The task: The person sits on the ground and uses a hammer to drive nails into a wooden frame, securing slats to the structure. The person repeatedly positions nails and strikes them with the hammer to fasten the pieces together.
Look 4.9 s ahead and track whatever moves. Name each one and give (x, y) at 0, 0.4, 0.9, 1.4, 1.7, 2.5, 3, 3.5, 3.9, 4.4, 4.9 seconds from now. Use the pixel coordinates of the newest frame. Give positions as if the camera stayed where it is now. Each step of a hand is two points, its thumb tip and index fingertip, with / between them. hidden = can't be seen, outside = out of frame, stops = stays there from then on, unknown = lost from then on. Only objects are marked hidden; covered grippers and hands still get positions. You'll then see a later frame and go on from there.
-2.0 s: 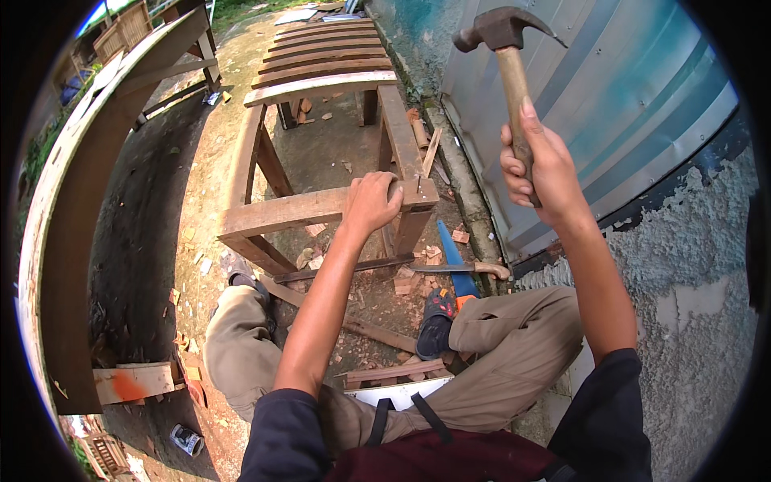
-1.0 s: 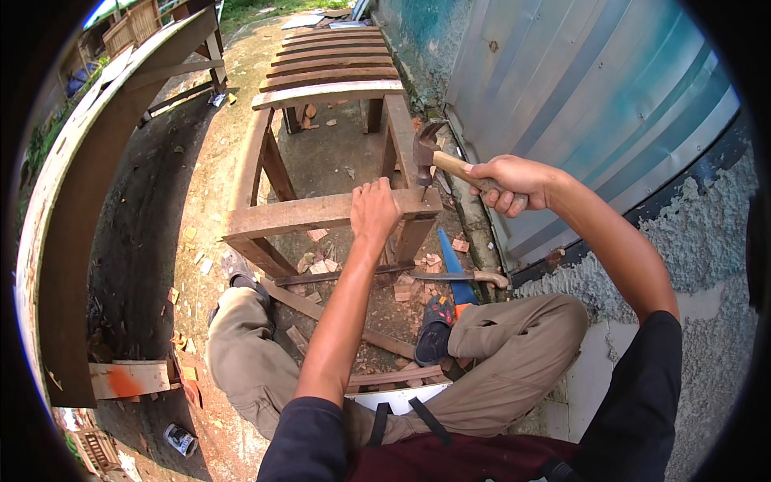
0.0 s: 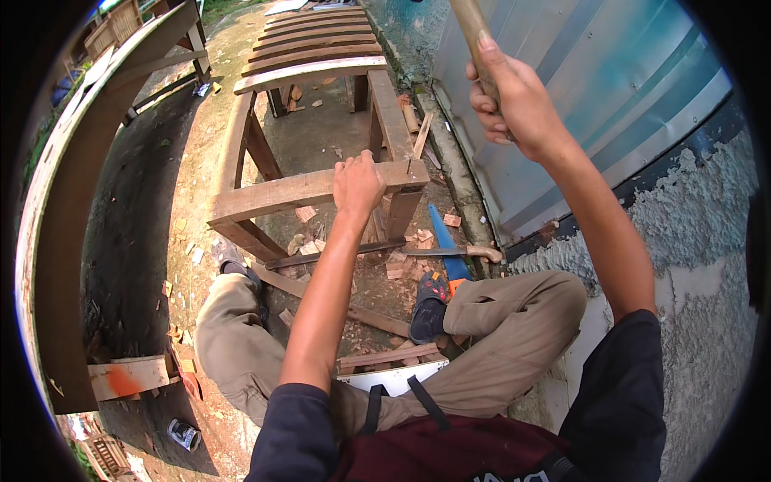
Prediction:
claw hammer with wooden handle: (472, 24) (484, 46) (468, 153) (473, 219) (445, 216) (444, 195) (462, 175) (463, 156) (450, 170) (465, 168) (451, 214)
left hand: (371, 168)/(367, 164) (368, 167)/(364, 162) (372, 166)/(368, 161) (402, 173)/(399, 149) (367, 158)/(371, 155) (373, 155)/(370, 157) (371, 155)/(365, 162) stops
right hand: (479, 56)/(468, 98) (499, 63)/(489, 111) (475, 166)/(474, 194) (446, 238)/(444, 250) (419, 232)/(421, 249) (431, 214)/(431, 224) (467, 191)/(469, 221) (470, 176)/(476, 205) (461, 184)/(475, 215) (472, 187)/(483, 215) (437, 230)/(435, 235)

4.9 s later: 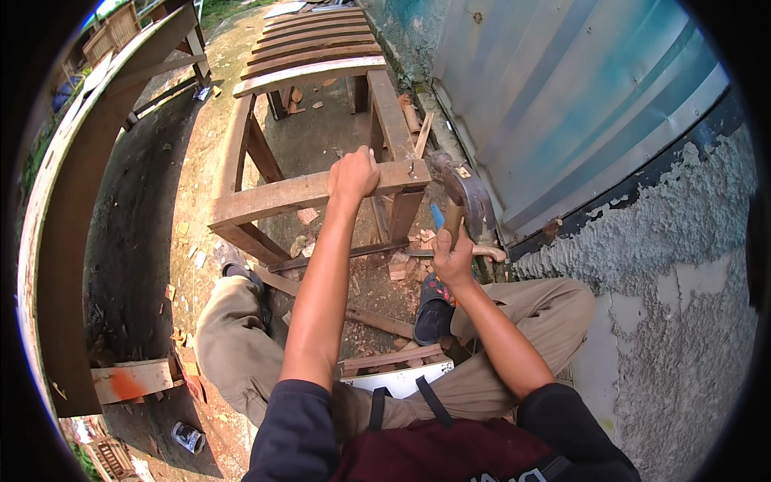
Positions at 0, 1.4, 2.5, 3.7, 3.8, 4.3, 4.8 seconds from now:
claw hammer with wooden handle: (455, 214) (452, 175) (399, 112) (397, 92) (393, 95) (379, 132) (394, 163)
left hand: (370, 153)/(365, 160) (405, 171)/(396, 140) (425, 113)/(397, 117) (412, 79)/(407, 93) (405, 88)/(401, 98) (403, 153)/(399, 131) (410, 205)/(413, 187)
right hand: (442, 232)/(440, 236) (465, 204)/(449, 189) (454, 145)/(468, 149) (419, 44)/(416, 62) (386, 49)/(386, 68) (355, 100)/(370, 127) (378, 195)/(388, 205)

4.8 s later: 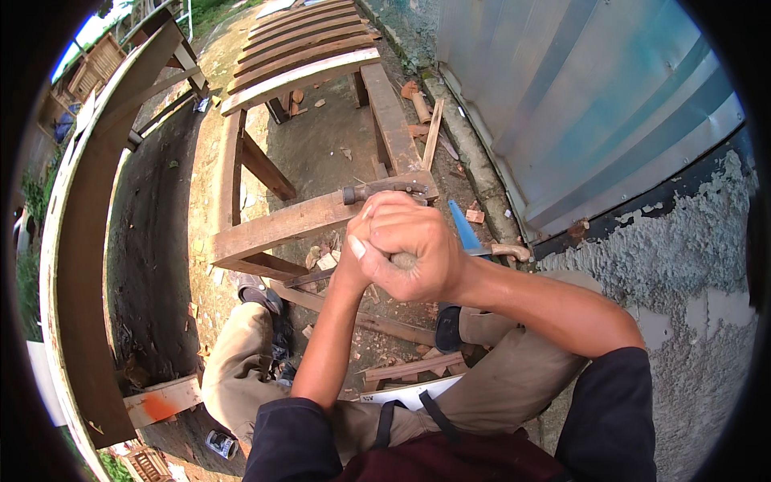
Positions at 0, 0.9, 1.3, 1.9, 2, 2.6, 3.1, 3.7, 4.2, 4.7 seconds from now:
claw hammer with wooden handle: (385, 193) (400, 152) (403, 150) (410, 221) (406, 213) (411, 139) (412, 113) (390, 169) (436, 151) (401, 125)
left hand: (411, 234)/(414, 212) (414, 109)/(406, 119) (415, 103)/(405, 110) (454, 238)/(439, 237) (453, 225)/(437, 227) (433, 104)/(418, 117) (427, 106)/(414, 108) (404, 142)/(401, 142) (464, 144)/(449, 139) (429, 124)/(423, 118)
right hand: (362, 247)/(378, 252) (397, 55)/(402, 67) (387, 48)/(396, 63) (455, 279)/(457, 295) (462, 258)/(458, 281) (425, 52)/(431, 61) (410, 42)/(420, 58) (346, 116)/(368, 146) (507, 86)/(507, 123) (377, 65)/(385, 87)

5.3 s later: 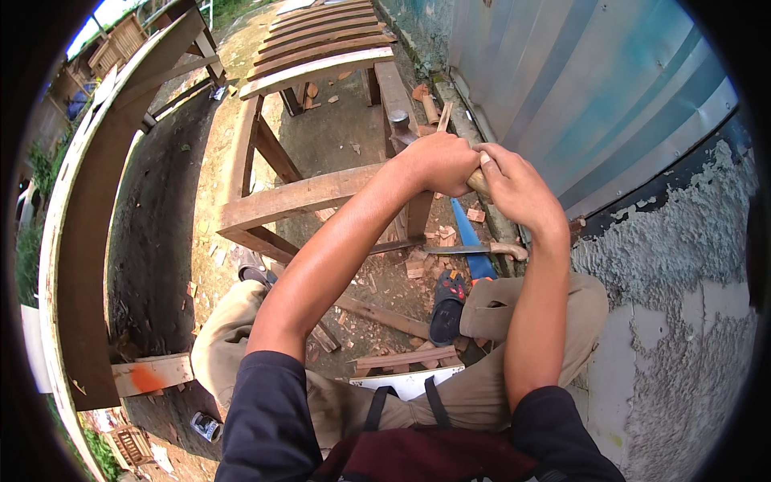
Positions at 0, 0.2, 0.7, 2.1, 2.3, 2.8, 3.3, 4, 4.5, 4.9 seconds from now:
claw hammer with wooden handle: (440, 159) (418, 163) (388, 112) (419, 291) (453, 304) (448, 294) (442, 303) (432, 321) (423, 313) (410, 311)
long wooden plank: (361, 308) (361, 308) (361, 308) (361, 308) (361, 308) (343, 299) (346, 296) (345, 294) (337, 292) (302, 279)
left hand: (459, 181)/(456, 169) (453, 188)/(458, 177) (413, 117)/(409, 109) (424, 307)/(436, 294) (405, 281)/(406, 265) (347, 294)/(338, 302) (359, 293)/(341, 303) (355, 293)/(343, 294) (348, 289)/(337, 298) (321, 279)/(310, 287)
right hand: (483, 153)/(478, 152) (471, 173)/(471, 166) (362, 94)/(382, 85) (431, 333)/(433, 314) (449, 333)/(453, 332) (437, 312)/(442, 319) (431, 319)/(440, 332) (420, 340)/(431, 349) (413, 330)/(424, 341) (402, 329)/(413, 341)

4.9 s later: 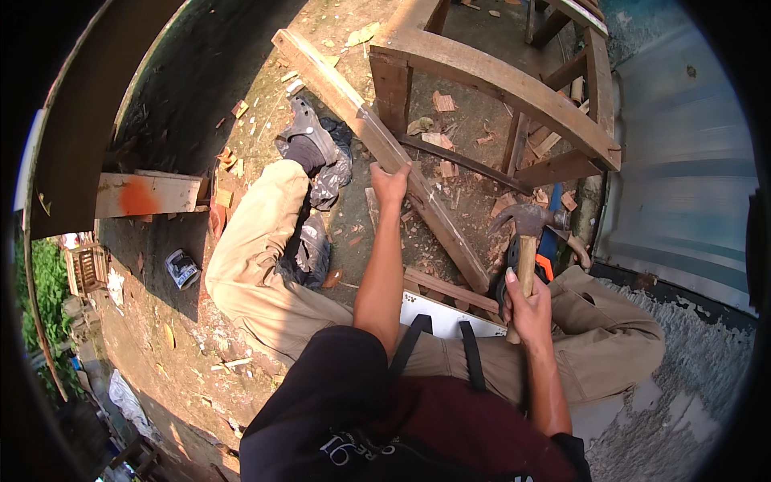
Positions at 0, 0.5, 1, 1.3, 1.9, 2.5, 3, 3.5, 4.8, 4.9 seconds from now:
claw hammer with wooden handle: (526, 259) (523, 266) (527, 284) (532, 293) (563, 270) (586, 223) (581, 186) (591, 236) (574, 225) (579, 205)
long wooden plank: (388, 154) (410, 202) stops
short wooden block: (372, 210) (373, 205) (474, 124) (622, 121) (619, 136) (599, 126) stops
left hand: (411, 165)/(390, 166) (384, 216)/(368, 214) (444, 139)/(424, 106) (592, 106)/(593, 84) (606, 120)/(592, 99) (610, 109)/(582, 112) (614, 114)/(577, 111) (609, 109)/(571, 108) (614, 117)/(594, 112) (615, 118)/(594, 114)
right hand: (510, 273)/(509, 289) (506, 277)/(506, 291) (509, 295)/(501, 308) (517, 305)/(505, 311) (553, 268)/(551, 269) (578, 215)/(576, 215) (580, 176)/(572, 183) (592, 196)/(580, 203) (566, 210)/(575, 208) (565, 205)/(570, 203)

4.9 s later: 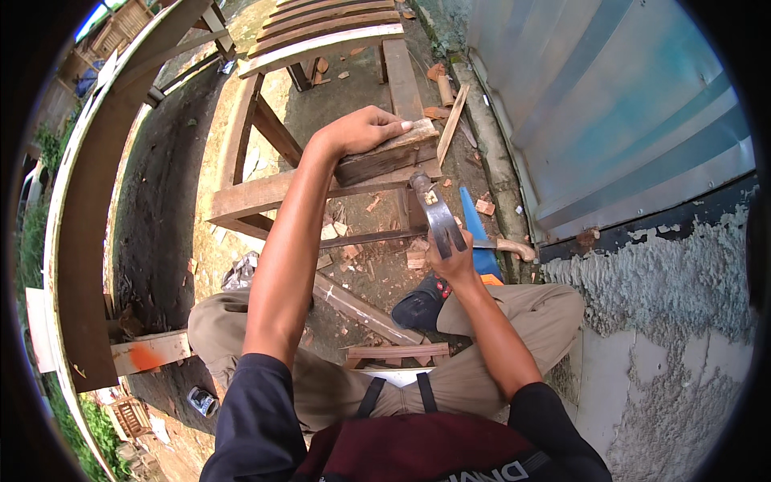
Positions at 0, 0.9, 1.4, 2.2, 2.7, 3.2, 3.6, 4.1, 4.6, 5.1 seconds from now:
claw hammer with wooden handle: (442, 229) (429, 203) (485, 222) (476, 166) (478, 148) (472, 102) (442, 77) (453, 90) (462, 105) (459, 264)
short wooden block: (388, 153) (388, 155) (383, 152) (369, 126) (371, 127) (371, 128) (378, 129) (384, 131) (381, 129) (407, 142)
left hand: (413, 126)/(406, 134) (407, 129)/(403, 138) (402, 125)/(395, 132) (381, 137)/(359, 121) (384, 141)/(362, 124) (380, 125)/(360, 126) (374, 110)/(357, 132) (379, 112)/(363, 132) (379, 115)/(360, 134) (407, 116)/(398, 125)
right hand: (426, 239)/(432, 234) (426, 219)/(411, 227) (511, 214)/(467, 223) (480, 134)/(477, 163) (476, 125)/(475, 156) (456, 72)/(466, 123) (419, 54)/(441, 111) (434, 69)/(447, 118) (438, 62)/(451, 110) (459, 255)/(443, 268)

